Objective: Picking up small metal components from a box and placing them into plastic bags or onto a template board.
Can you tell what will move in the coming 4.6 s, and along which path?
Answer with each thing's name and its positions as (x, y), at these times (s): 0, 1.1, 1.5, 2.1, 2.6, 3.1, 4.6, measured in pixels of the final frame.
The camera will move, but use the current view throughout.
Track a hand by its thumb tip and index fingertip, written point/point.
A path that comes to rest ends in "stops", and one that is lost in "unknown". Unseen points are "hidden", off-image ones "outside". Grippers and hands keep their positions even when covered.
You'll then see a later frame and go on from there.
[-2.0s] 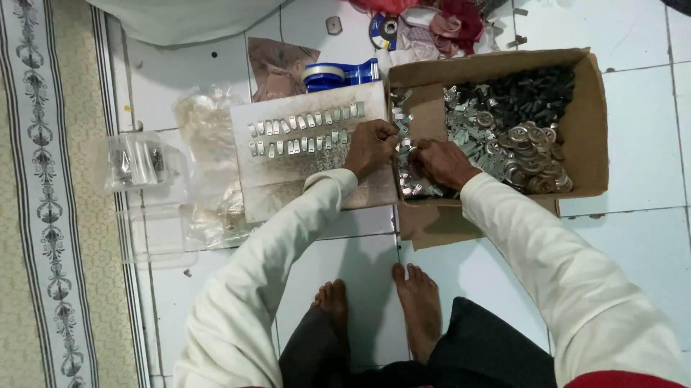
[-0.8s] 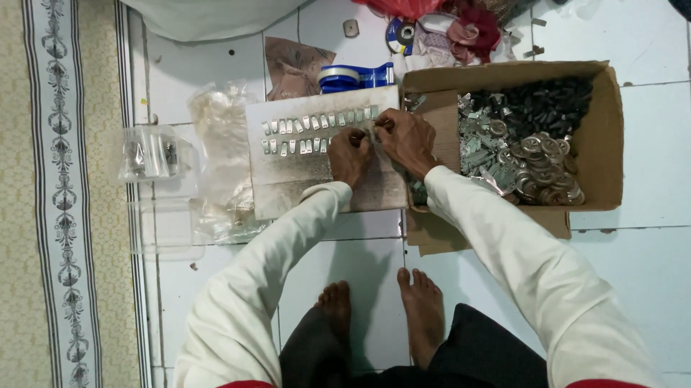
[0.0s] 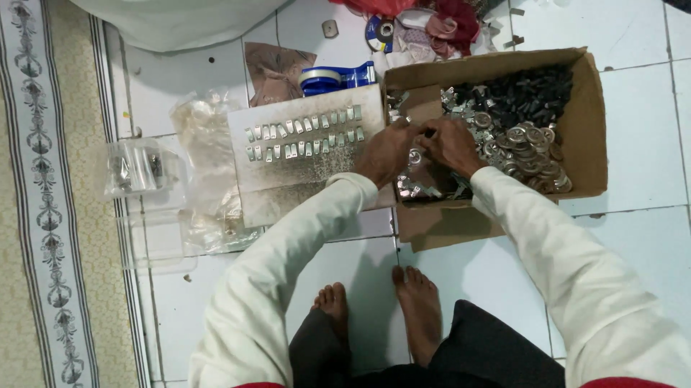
small silver metal clip: hidden hidden hidden hidden (428, 127) (400, 119) (249, 173)
small silver metal clip: hidden hidden hidden (445, 120) (454, 120) (436, 95) (258, 172)
left hand: (417, 140)/(424, 135) (417, 129)/(416, 130) (424, 133)/(424, 130) (418, 132)/(419, 131) (430, 134)/(424, 138) (400, 132)/(405, 125) (301, 141)/(304, 142)
right hand: (422, 140)/(417, 132) (432, 132)/(430, 130) (433, 128)/(429, 127) (447, 125)/(444, 117) (454, 128)/(453, 116) (438, 95)/(439, 91) (335, 127)/(334, 120)

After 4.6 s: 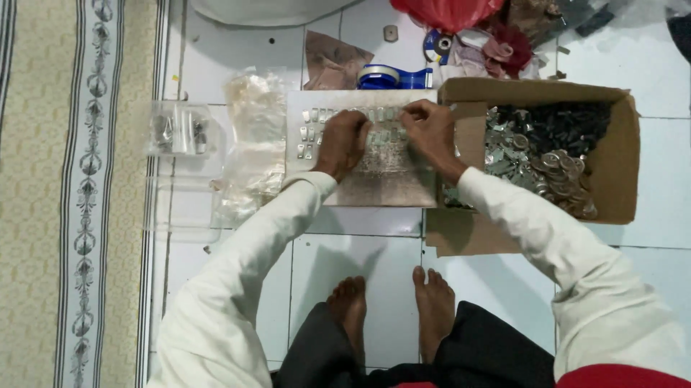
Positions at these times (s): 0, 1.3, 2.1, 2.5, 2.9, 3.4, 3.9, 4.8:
small silver metal clip: hidden hidden hidden (469, 135) (465, 103) (318, 150) stops
small silver metal clip: hidden hidden hidden (485, 141) (484, 122) (352, 151) (326, 152) (327, 154)
left hand: (366, 124)/(367, 126) (458, 123)/(454, 140) (455, 136)/(452, 140) (466, 136)/(467, 142) (465, 119)/(464, 114) (314, 150)/(314, 141) (320, 150)/(320, 146) (461, 141)/(463, 144)
right hand: (402, 116)/(401, 110) (490, 146)/(493, 136) (485, 139)/(495, 128) (484, 141)/(486, 137) (485, 125)/(484, 119) (354, 152)/(353, 144) (327, 156)/(327, 150) (479, 138)/(472, 132)

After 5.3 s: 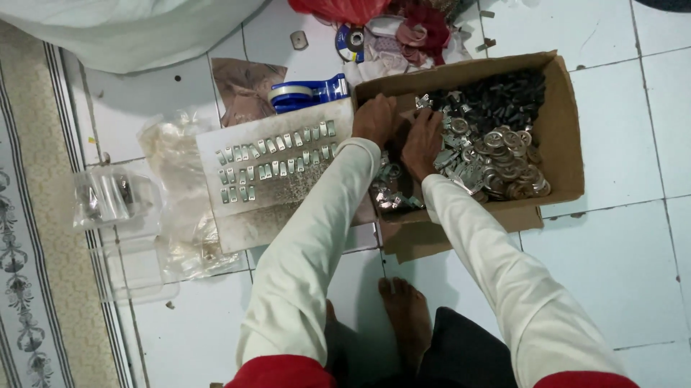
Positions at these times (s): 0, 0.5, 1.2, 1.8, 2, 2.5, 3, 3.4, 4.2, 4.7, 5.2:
small silver metal clip: hidden hidden (401, 116) (323, 128) (263, 171) (258, 186) stops
small silver metal clip: hidden hidden (409, 111) (359, 123) (300, 164) (263, 186) stops
small silver metal clip: hidden hidden hidden hidden hidden hidden hidden hidden hidden (415, 137) (421, 114)
left hand: (390, 108)/(386, 116) (387, 105)/(386, 117) (404, 112)/(406, 117) (322, 128)/(323, 124) (267, 169)/(267, 164) (259, 177)/(261, 173) (265, 167)/(265, 162) (381, 122)/(373, 124) (395, 107)/(389, 112) (416, 126)/(419, 118) (410, 122)/(411, 112)
right hand: (412, 128)/(421, 115) (406, 122)/(402, 108) (406, 119)/(409, 110) (356, 125)/(360, 117) (300, 170)/(298, 162) (264, 190)/(263, 182) (297, 153)/(301, 147) (386, 132)/(401, 120) (410, 126)/(422, 122) (411, 124)/(417, 122) (427, 117)/(429, 111)

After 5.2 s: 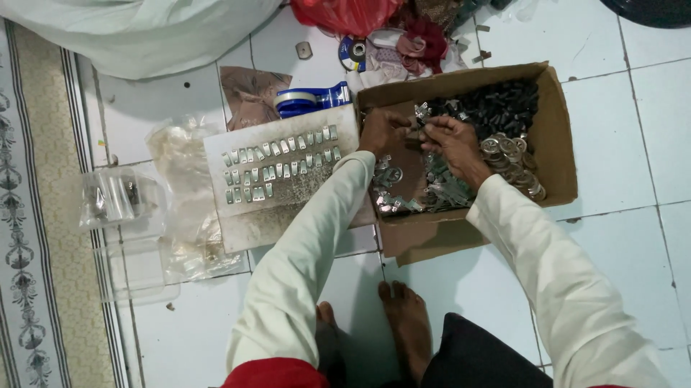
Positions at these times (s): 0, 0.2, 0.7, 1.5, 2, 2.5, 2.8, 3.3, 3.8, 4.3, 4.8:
small silver metal clip: hidden hidden (401, 131) (285, 166) (279, 184) (278, 188) stops
small silver metal clip: (421, 123) (429, 126) (426, 134) (332, 156) (281, 187) stops
small silver metal clip: hidden hidden hidden hidden hidden hidden hidden hidden hidden (400, 109) (308, 164)
small silver metal clip: hidden hidden hidden hidden hidden hidden hidden hidden (410, 135) (425, 118) (336, 158)
left hand: (410, 131)/(411, 121) (389, 123)/(393, 107) (400, 134)/(398, 139) (289, 167)/(285, 161) (278, 188)/(277, 182) (278, 187)/(278, 185) (281, 168)/(278, 163) (399, 135)/(397, 141) (393, 120)/(392, 127) (396, 115)/(402, 112) (308, 170)/(307, 167)
right hand: (426, 125)/(429, 120) (429, 129)/(432, 127) (423, 138)/(426, 126) (336, 165)/(333, 151) (282, 192)/(282, 185) (285, 185)/(286, 181) (333, 139)/(336, 132) (418, 130)/(412, 127) (410, 134)/(418, 127) (424, 121)/(428, 116) (336, 172)/(333, 160)

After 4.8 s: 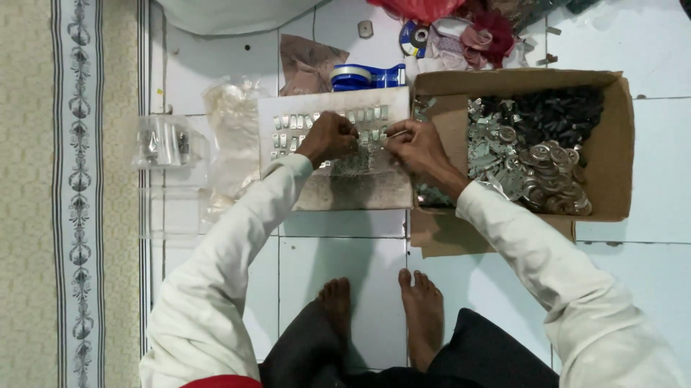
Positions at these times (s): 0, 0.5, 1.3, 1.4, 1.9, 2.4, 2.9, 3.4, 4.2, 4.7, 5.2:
small silver metal clip: (356, 138) (339, 157) stops
small silver metal clip: (389, 135) (346, 158) stops
small silver metal clip: hidden hidden hidden hidden hidden hidden hidden (459, 119) (359, 138) (352, 161) (352, 161)
small silver metal clip: hidden hidden hidden hidden hidden hidden (469, 128) (474, 129) (404, 132) (363, 158) (362, 159)
left hand: (355, 144)/(355, 141) (339, 157)/(342, 152) (437, 124)/(437, 120) (443, 123)/(439, 129) (437, 113)/(435, 124) (440, 113)/(435, 118) (447, 99)/(456, 110) (453, 97)/(453, 123) (362, 138)/(359, 133) (353, 165)/(351, 160) (362, 148)/(359, 146)
right hand: (388, 147)/(386, 136) (345, 161)/(343, 152) (459, 121)/(464, 114) (461, 128)/(461, 116) (461, 128)/(473, 104) (462, 122)/(470, 111) (469, 129)/(475, 118) (476, 125)/(481, 119) (408, 139)/(404, 123) (368, 158)/(361, 150) (404, 126)/(401, 116)

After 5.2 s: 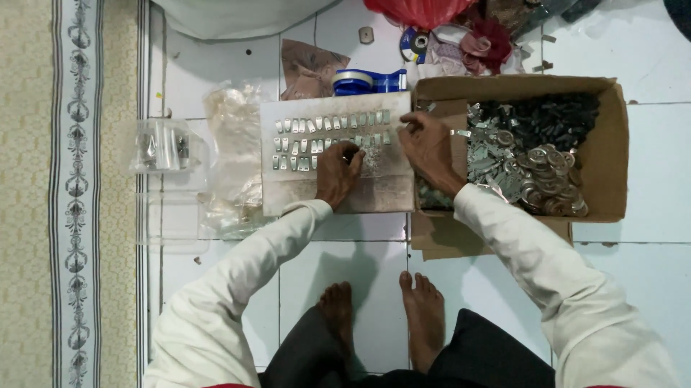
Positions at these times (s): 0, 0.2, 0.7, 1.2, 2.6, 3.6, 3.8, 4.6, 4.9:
small silver metal clip: hidden hidden hidden hidden (453, 122) (441, 100) (382, 125) (372, 158) (375, 162)
small silver metal clip: hidden hidden hidden hidden (477, 124) (479, 107) (447, 112) (382, 156) (382, 160)
left hand: (362, 151)/(358, 150) (411, 127)/(412, 124) (450, 113)/(454, 131) (450, 109)/(458, 128) (452, 119)/(446, 129) (437, 113)/(437, 106) (379, 132)/(376, 131) (372, 163)/(369, 163) (305, 135)/(307, 143)
right hand: (404, 130)/(400, 120) (460, 107)/(462, 99) (473, 132)/(467, 121) (476, 132)/(478, 125) (478, 127)/(478, 123) (482, 112)/(482, 109) (449, 119)/(450, 116) (386, 156)/(386, 150) (404, 122)/(406, 120)

